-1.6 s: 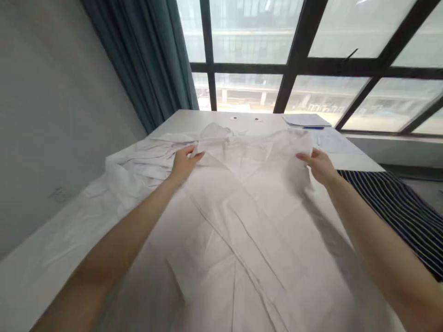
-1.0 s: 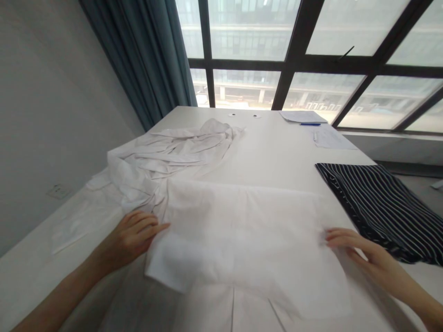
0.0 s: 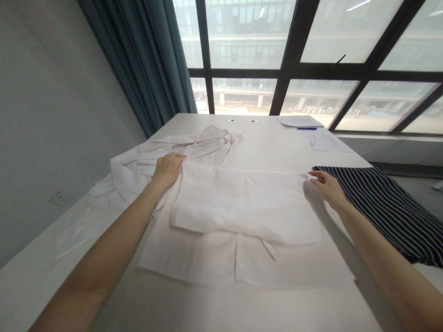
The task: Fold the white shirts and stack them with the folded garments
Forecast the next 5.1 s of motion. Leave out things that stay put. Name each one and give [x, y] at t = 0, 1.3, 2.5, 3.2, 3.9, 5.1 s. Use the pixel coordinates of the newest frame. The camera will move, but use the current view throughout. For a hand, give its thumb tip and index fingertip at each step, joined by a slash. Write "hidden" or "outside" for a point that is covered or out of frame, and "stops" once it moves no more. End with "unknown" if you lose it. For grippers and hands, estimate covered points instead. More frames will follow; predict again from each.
left hand: [179, 164]/[186, 157] [169, 220]/[177, 217] [205, 249]/[214, 239] [181, 228]/[187, 224] [169, 225]/[172, 210] [204, 264]/[217, 269]
right hand: [309, 178]/[308, 174] [320, 232]/[319, 227] [292, 256]/[279, 247] [314, 243]/[303, 241] [324, 238]/[325, 226] [272, 272]/[272, 282]

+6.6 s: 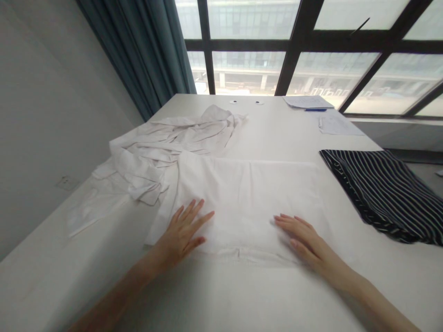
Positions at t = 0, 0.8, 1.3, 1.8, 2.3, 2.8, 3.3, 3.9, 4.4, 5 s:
white shirt: [248, 207] [248, 209] [249, 212] [251, 217] stops
left hand: [205, 238]/[212, 214] [169, 220]/[172, 205] [175, 206]/[174, 192] [176, 207]/[175, 194] [175, 209]/[176, 197] [178, 207]/[175, 191] [178, 208]/[175, 192] [179, 209]/[179, 196] [179, 209]/[180, 196] [179, 211]/[183, 198]
right hand: [288, 242]/[274, 223] [329, 226]/[326, 214] [329, 209]/[329, 204] [333, 212]/[332, 205] [335, 214]/[334, 207] [326, 208]/[329, 200] [326, 208]/[328, 200] [323, 208]/[329, 195] [324, 205]/[329, 198] [308, 217]/[304, 198]

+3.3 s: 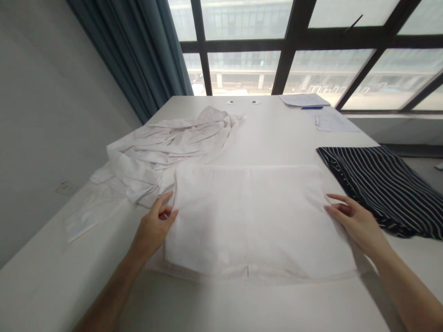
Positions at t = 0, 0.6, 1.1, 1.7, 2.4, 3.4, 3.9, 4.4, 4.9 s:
left hand: [177, 210]/[173, 194] [177, 211]/[177, 198] [177, 211]/[178, 198] [178, 214]/[182, 200] [211, 234]/[219, 214] [245, 185]/[244, 171] [243, 186]/[242, 171] [218, 178]/[216, 165] [209, 175]/[208, 165]
right hand: [323, 205]/[325, 197] [320, 205]/[327, 192] [322, 203]/[326, 195] [306, 214]/[302, 196] [285, 230]/[274, 211] [253, 180]/[247, 171] [255, 181]/[251, 170] [276, 179]/[274, 168] [295, 173]/[294, 164]

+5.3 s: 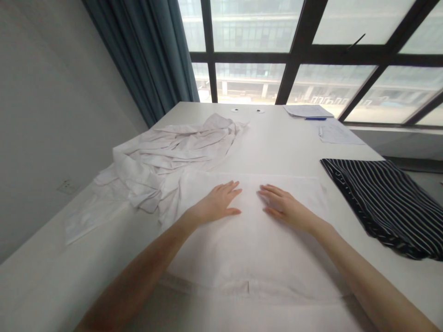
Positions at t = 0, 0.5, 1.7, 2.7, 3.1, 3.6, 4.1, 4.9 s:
left hand: [239, 211]/[241, 191] [244, 232]/[246, 195] [239, 207]/[246, 196] [242, 218]/[250, 199] [242, 221]/[249, 201] [248, 215]/[252, 195] [253, 196]/[252, 178] [197, 175]/[195, 164]

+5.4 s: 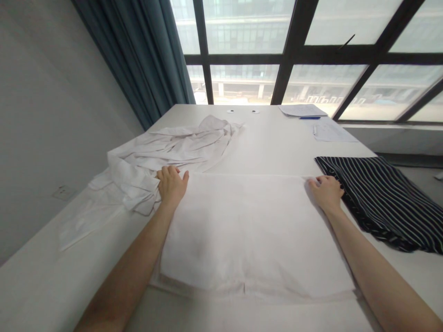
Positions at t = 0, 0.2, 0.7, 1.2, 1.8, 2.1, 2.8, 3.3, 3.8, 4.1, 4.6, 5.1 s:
left hand: [187, 172]/[179, 171] [187, 172]/[181, 173] [183, 169]/[182, 169] [182, 169]/[184, 172] [183, 173]/[183, 171] [185, 173]/[183, 171] [180, 168]/[178, 171] [179, 170]/[176, 167] [177, 173]/[177, 166] [178, 171]/[177, 167] [184, 170]/[181, 175] [186, 173]/[184, 173]
right hand: [311, 179]/[313, 180] [310, 179]/[310, 177] [316, 176]/[314, 175] [316, 174]/[315, 176] [313, 175]/[314, 176] [313, 176]/[314, 177] [313, 175]/[315, 177] [313, 176]/[316, 176] [311, 178]/[319, 168] [311, 178]/[318, 173] [311, 178]/[312, 179] [311, 178]/[313, 177]

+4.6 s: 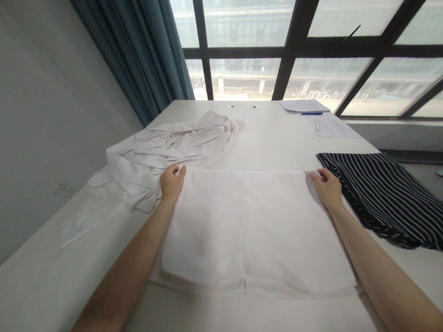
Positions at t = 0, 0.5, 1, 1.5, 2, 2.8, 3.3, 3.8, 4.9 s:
left hand: [184, 167]/[181, 172] [186, 170]/[184, 170] [185, 170]/[183, 168] [185, 171]/[177, 162] [246, 213]/[247, 193] [254, 232]/[250, 197] [239, 274]/[253, 239] [239, 275]/[252, 234] [234, 277]/[245, 229]
right hand: [312, 174]/[314, 176] [312, 175]/[315, 173] [311, 176]/[315, 169] [311, 176]/[318, 170] [310, 176]/[314, 167] [262, 197]/[257, 184] [264, 196]/[260, 183] [256, 222]/[251, 202] [277, 288]/[265, 236]

